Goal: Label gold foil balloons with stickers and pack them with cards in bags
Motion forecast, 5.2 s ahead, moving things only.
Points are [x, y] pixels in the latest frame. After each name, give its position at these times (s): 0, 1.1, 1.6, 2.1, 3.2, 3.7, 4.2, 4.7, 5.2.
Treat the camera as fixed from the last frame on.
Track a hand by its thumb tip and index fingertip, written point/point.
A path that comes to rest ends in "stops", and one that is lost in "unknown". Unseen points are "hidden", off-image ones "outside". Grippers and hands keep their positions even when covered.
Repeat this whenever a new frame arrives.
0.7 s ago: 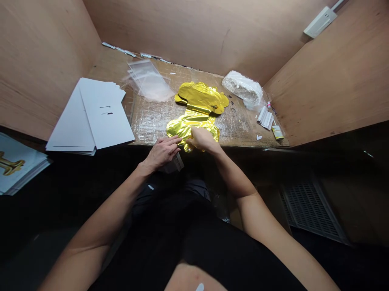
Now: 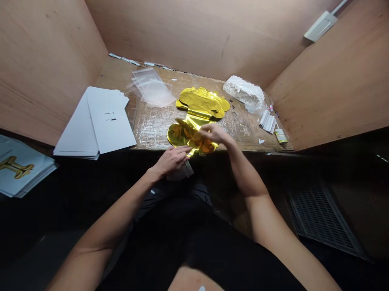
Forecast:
translucent sticker sheet: [182, 171] [178, 168] [179, 166] [180, 164] [182, 162] [179, 162] [183, 163] [180, 166] [183, 166]
gold foil balloon: [193, 134] [200, 102] [200, 102] hidden hidden hidden hidden hidden hidden
gold foil balloon: hidden [190, 134] [191, 132] [207, 104] [197, 106] stops
left hand: [188, 157]/[187, 159] [178, 156]/[177, 158] [174, 159]/[176, 160] [179, 156]/[178, 156] [179, 146]/[173, 148] [178, 148]/[173, 144] [182, 145]/[180, 150] [179, 144]/[175, 154] [179, 152]/[179, 155]
right hand: [202, 128]/[207, 134] [188, 142]/[191, 146] [188, 144]/[194, 145] [232, 101]/[231, 105] [193, 149]/[196, 156] [193, 152]/[192, 152] [185, 150]/[184, 151] [184, 152]/[182, 154] [192, 141]/[200, 144]

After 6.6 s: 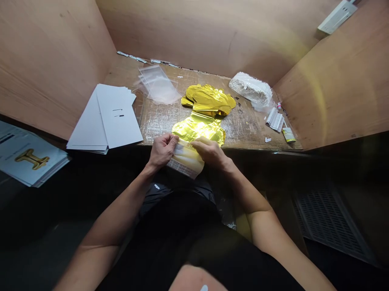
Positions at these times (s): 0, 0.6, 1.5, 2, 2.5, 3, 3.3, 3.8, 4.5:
translucent sticker sheet: [187, 160] [186, 160] [191, 159] [184, 159] [181, 162] [180, 164] [181, 164] [177, 170] [186, 163]
gold foil balloon: [199, 130] [197, 131] [207, 99] stops
left hand: [180, 136]/[178, 143] [186, 150]/[185, 154] [187, 146]/[188, 148] [176, 136]/[174, 143] [173, 136]/[170, 145] [171, 137]/[169, 145] [174, 140]/[173, 145] [177, 144]/[175, 148] [187, 155]/[185, 158]
right hand: [195, 146]/[189, 146] [193, 144]/[197, 147] [235, 105]/[235, 107] [199, 149]/[192, 149] [193, 151]/[188, 148] [190, 150]/[188, 145] [193, 152]/[191, 151] [199, 141]/[200, 144] [194, 143]/[200, 147]

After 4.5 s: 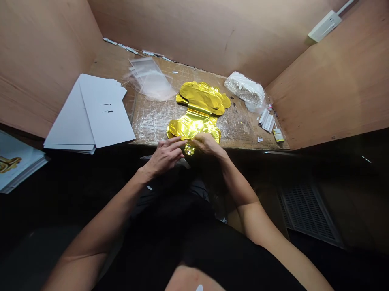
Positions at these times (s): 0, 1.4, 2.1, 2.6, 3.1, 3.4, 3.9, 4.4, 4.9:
translucent sticker sheet: [182, 163] [174, 158] [176, 163] [184, 166] [186, 166] [183, 161] [183, 164] stops
gold foil balloon: [193, 129] [203, 97] [203, 97] [203, 97] hidden hidden hidden hidden hidden
gold foil balloon: hidden [194, 130] [192, 131] [194, 131] [204, 101] stops
left hand: [182, 155]/[180, 158] [161, 132]/[160, 140] [178, 151]/[178, 154] [187, 156]/[185, 158] [186, 152]/[183, 156] [182, 143]/[180, 148] [187, 149]/[181, 154] [185, 149]/[180, 153] [183, 147]/[183, 148]
right hand: [190, 142]/[195, 147] [193, 151]/[188, 151] [191, 141]/[197, 141] [204, 125]/[211, 130] [231, 96]/[231, 97] [180, 147]/[179, 146] [184, 146]/[183, 148] [181, 146]/[182, 148] [182, 148]/[180, 152]

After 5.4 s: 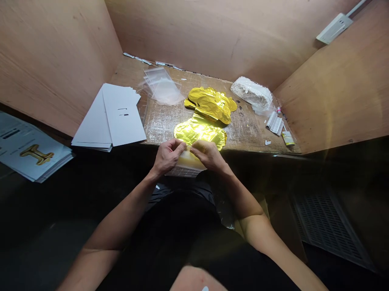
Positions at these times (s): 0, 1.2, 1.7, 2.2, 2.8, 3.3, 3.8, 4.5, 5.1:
translucent sticker sheet: [188, 163] [189, 162] [183, 168] [185, 162] [192, 166] [193, 158] [200, 138] [201, 154] [198, 155]
gold foil balloon: [200, 133] [200, 133] [199, 134] [199, 134] [199, 133] [210, 102] stops
left hand: [187, 144]/[185, 149] [191, 143]/[187, 149] [182, 154]/[186, 153] [182, 158]/[186, 160] [185, 161]/[190, 164] [185, 151]/[183, 149] [180, 143]/[174, 141] [198, 155]/[192, 146] [190, 146]/[185, 148]
right hand: [190, 149]/[192, 152] [193, 147]/[192, 152] [200, 142]/[201, 146] [197, 142]/[203, 144] [199, 139]/[203, 141] unknown

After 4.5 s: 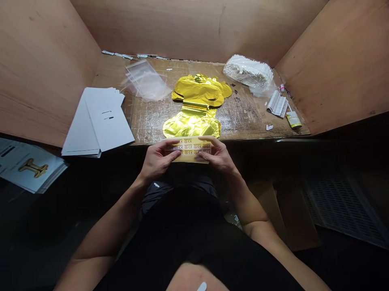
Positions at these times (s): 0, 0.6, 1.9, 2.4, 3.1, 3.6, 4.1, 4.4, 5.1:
translucent sticker sheet: [189, 150] [186, 152] [180, 166] [185, 166] [173, 168] [179, 165] [181, 161] [182, 154] [182, 160]
gold foil balloon: [191, 125] [191, 125] [191, 125] [191, 125] [188, 127] [188, 126] [196, 90] stops
left hand: [184, 152]/[180, 143] [176, 142]/[173, 145] [174, 143]/[168, 152] [174, 142]/[170, 154] [178, 150]/[176, 156] [177, 149]/[177, 154] [177, 139]/[179, 146] [171, 135]/[169, 147] [177, 148]/[178, 149]
right hand: [199, 155]/[198, 136] [197, 146]/[198, 151] [185, 148]/[193, 152] [183, 151]/[184, 149] [187, 138]/[193, 141] [188, 137]/[194, 141] unknown

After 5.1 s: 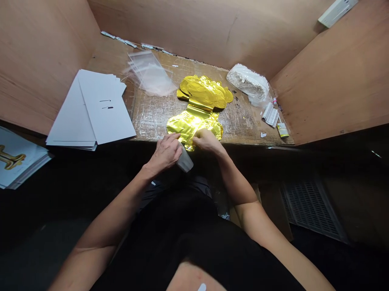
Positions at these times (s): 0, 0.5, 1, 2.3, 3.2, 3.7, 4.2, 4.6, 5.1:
gold foil balloon: [194, 127] [194, 126] hidden [205, 92] [205, 92] hidden hidden hidden hidden
gold foil balloon: hidden hidden [195, 129] [195, 129] [197, 121] [206, 91] stops
left hand: [180, 147]/[180, 148] [181, 150]/[181, 152] [181, 146]/[183, 146] [178, 141]/[175, 146] [187, 151]/[188, 152] [175, 137]/[170, 138] [176, 142]/[173, 144] [179, 150]/[178, 153] [187, 152]/[188, 152]

